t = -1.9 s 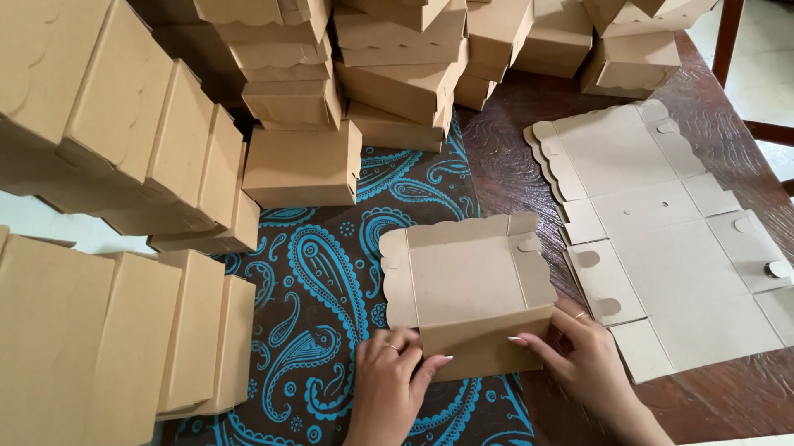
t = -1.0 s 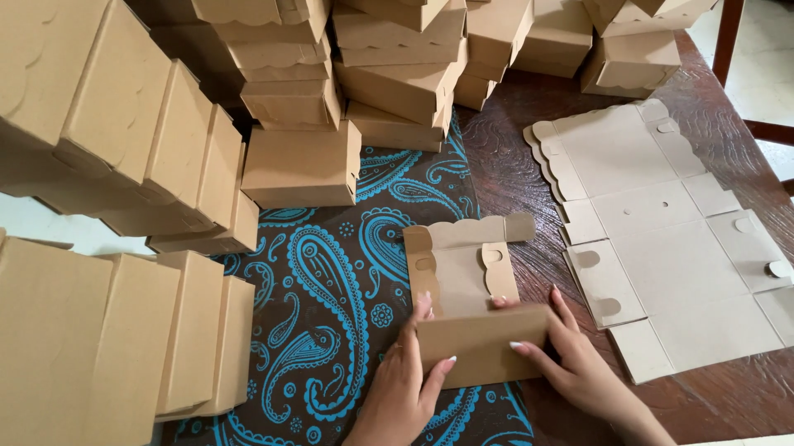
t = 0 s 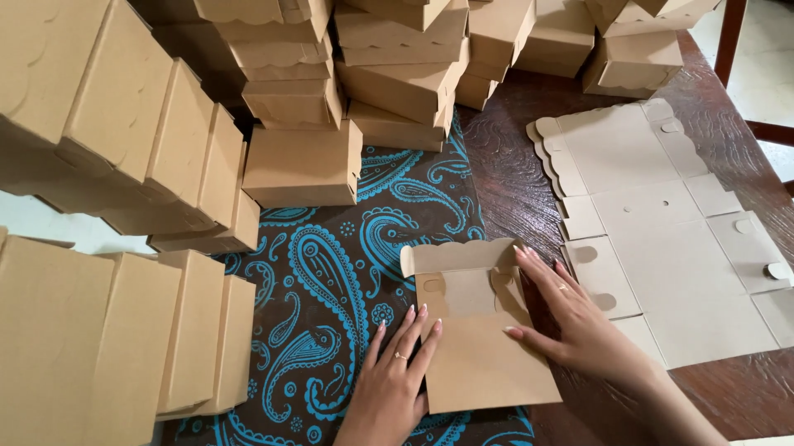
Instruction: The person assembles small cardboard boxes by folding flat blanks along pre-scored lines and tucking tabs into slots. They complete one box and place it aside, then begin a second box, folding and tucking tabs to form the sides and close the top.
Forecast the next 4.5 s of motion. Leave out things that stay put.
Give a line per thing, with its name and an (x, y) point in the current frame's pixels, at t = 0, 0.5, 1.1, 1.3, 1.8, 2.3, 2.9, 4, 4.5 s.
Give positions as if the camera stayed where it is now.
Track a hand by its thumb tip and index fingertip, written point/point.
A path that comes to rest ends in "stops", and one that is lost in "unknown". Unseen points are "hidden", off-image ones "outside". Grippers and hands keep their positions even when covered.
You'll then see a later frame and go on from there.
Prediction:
brown cardboard box blank with scalloped lid: (481, 332) (483, 330) (481, 286) (475, 241) (461, 260) (465, 275) (471, 253) (482, 269) (479, 245)
left hand: (416, 386)/(439, 324) (446, 367)/(442, 322) (451, 303)/(436, 259) (454, 290)/(419, 255) (437, 284)/(432, 232) (407, 309)/(438, 252) (428, 256)/(432, 238) (434, 267)/(442, 266) (454, 131)/(419, 125)
right hand: (509, 332)/(517, 253) (504, 329)/(493, 267) (519, 303)/(513, 283) (514, 276)/(512, 283) (493, 285)/(482, 240) (530, 298)/(488, 259) (522, 262)/(492, 248) (518, 255)/(533, 229) (479, 153)/(525, 91)

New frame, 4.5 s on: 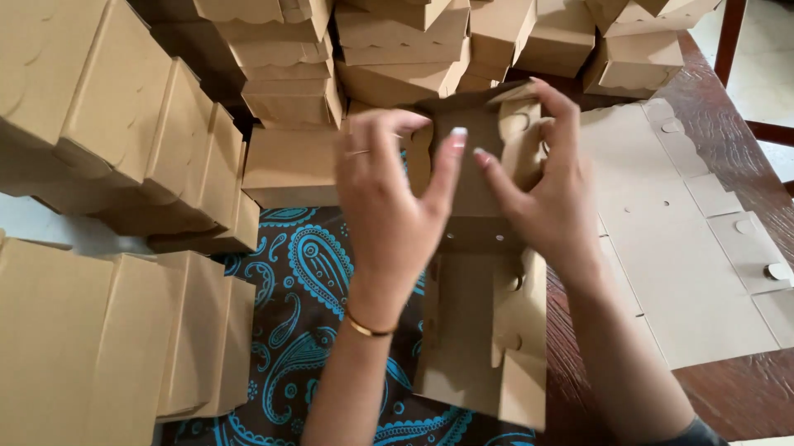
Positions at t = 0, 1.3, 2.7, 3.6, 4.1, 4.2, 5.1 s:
brown cardboard box blank with scalloped lid: (481, 248) (489, 265) (506, 229) (518, 253) (523, 247) (519, 247) (511, 246)
left hand: (457, 133)/(421, 127) (509, 173)/(512, 142) (463, 155)/(421, 83) (500, 188)/(510, 123) (495, 171)/(498, 150) (495, 167)/(497, 156) (502, 163)/(498, 171)
right hand: (481, 154)/(528, 93) (531, 142)/(546, 166) (613, 101)/(574, 84) (535, 143)/(537, 150) (545, 139)/(546, 136) (529, 146)/(530, 141) (522, 158)/(525, 146)

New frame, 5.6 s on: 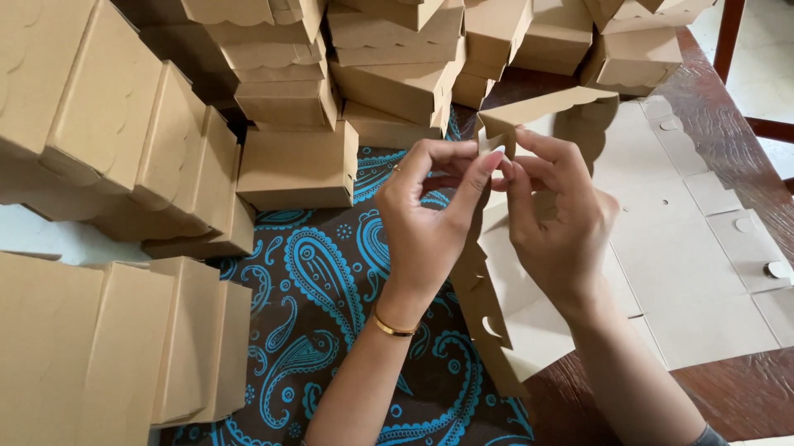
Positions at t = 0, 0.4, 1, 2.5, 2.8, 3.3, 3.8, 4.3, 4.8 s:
brown cardboard box blank with scalloped lid: (506, 242) (502, 245) (464, 204) (495, 167) (489, 161) (483, 162) (436, 159) (528, 161) (540, 174)
left hand: (493, 158)/(479, 158) (491, 167)/(444, 100) (341, 123)/(294, 88) (492, 190)/(502, 142) (504, 195)/(512, 145) (495, 201)/(510, 144) (490, 202)/(517, 133) (480, 171)/(476, 122) (492, 183)/(479, 135)
right hand: (512, 162)/(522, 140) (514, 194)/(484, 147) (523, 189)/(532, 200) (562, 173)/(568, 189) (540, 182)/(560, 204) (527, 190)/(554, 215) (521, 175)/(554, 148) (590, 145)/(579, 130) (615, 122)/(617, 102)

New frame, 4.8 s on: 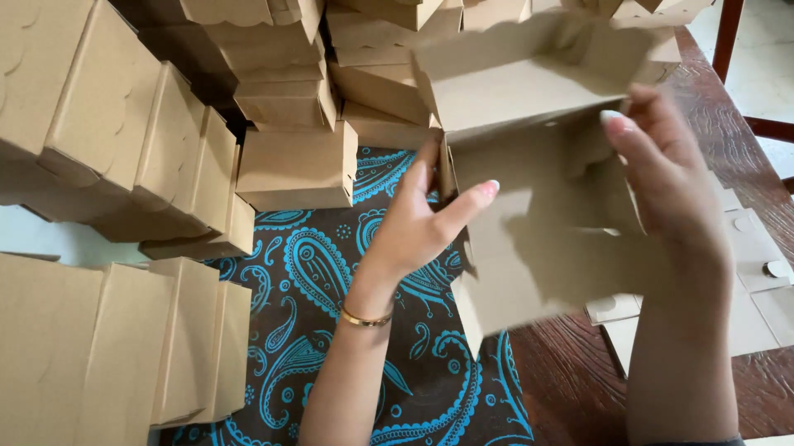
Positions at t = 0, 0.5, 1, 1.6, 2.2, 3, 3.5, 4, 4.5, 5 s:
brown cardboard box blank with scalloped lid: (540, 173) (546, 179) (546, 166) (528, 154) (534, 157) (518, 166) (489, 173) (502, 197) (522, 191) (502, 210)
left hand: (492, 183)/(479, 135) (550, 248)/(527, 133) (490, 160)/(472, 179) (480, 147)/(469, 185) (493, 167)/(480, 185) (475, 147)/(467, 182) (491, 159)/(469, 154) (523, 239)/(452, 107) (440, 149)/(379, 141) (459, 143)/(394, 138)
right hand: (614, 121)/(616, 101) (544, 157)/(554, 175) (557, 141)/(558, 139) (493, 172)/(490, 162) (507, 170)/(507, 157) (492, 180)/(490, 153) (493, 189)/(485, 162) (527, 172)/(508, 152) (587, 115)/(596, 135) (556, 136)/(568, 166)

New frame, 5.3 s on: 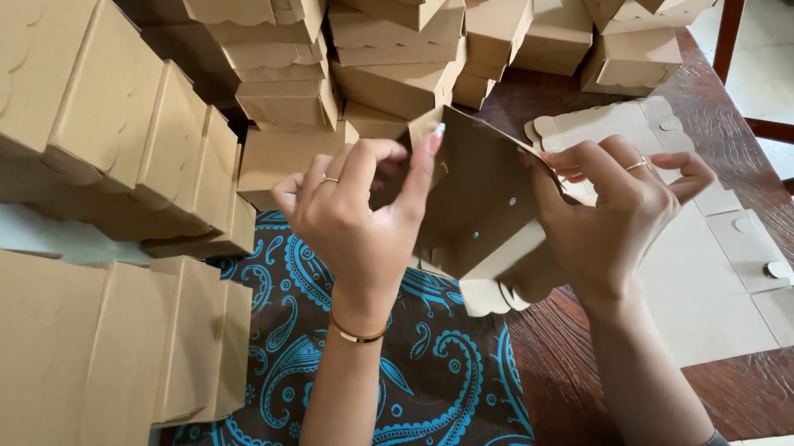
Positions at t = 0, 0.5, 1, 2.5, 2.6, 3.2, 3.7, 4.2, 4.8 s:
brown cardboard box blank with scalloped lid: (484, 211) (439, 236) (470, 242) (490, 248) (490, 250) (491, 252) (488, 248) (485, 248) (455, 235)
left hand: (430, 129)/(403, 169) (449, 153)/(449, 143) (480, 163)/(482, 140) (498, 186)/(499, 142) (497, 188)/(499, 143) (495, 192)/(501, 148) (494, 180)/(492, 139) (504, 179)/(501, 131) (518, 191)/(519, 133)
right hand: (548, 152)/(557, 180) (483, 207)/(495, 186) (507, 171)/(520, 189) (522, 159)/(522, 169) (524, 159)/(529, 177) (524, 162)/(534, 190) (536, 152)/(540, 153) (535, 152)/(541, 162) (536, 149)/(546, 151)

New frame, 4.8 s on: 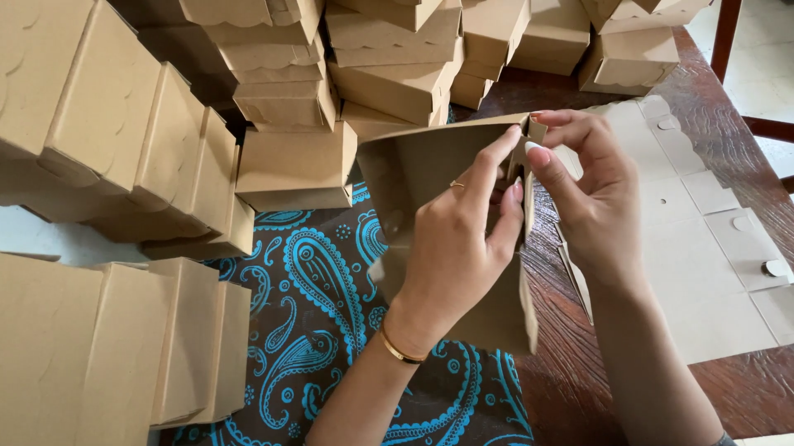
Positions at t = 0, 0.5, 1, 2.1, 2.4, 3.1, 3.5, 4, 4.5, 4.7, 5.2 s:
brown cardboard box blank with scalloped lid: (453, 235) (440, 229) (448, 223) (453, 227) (484, 242) (574, 233) (560, 236) (528, 217) (565, 230) (578, 242) (516, 236)
left hand: (515, 191)/(517, 133) (532, 196)/(534, 136) (545, 202)/(531, 138) (560, 213)/(553, 137) (570, 227)/(549, 166) (478, 176)/(433, 91) (512, 202)/(463, 108) (536, 209)/(482, 111) (556, 273)/(558, 158) (572, 282)/(566, 196) (515, 170)/(500, 160)
right hand: (534, 148)/(544, 150) (537, 155)/(531, 107) (542, 151)/(542, 114) (559, 149)/(553, 113) (547, 158)/(545, 126) (702, 81)/(615, 87) (639, 95)/(609, 103) (494, 192)/(525, 169) (681, 106)/(675, 136) (715, 107)/(706, 129) (524, 171)/(517, 164)

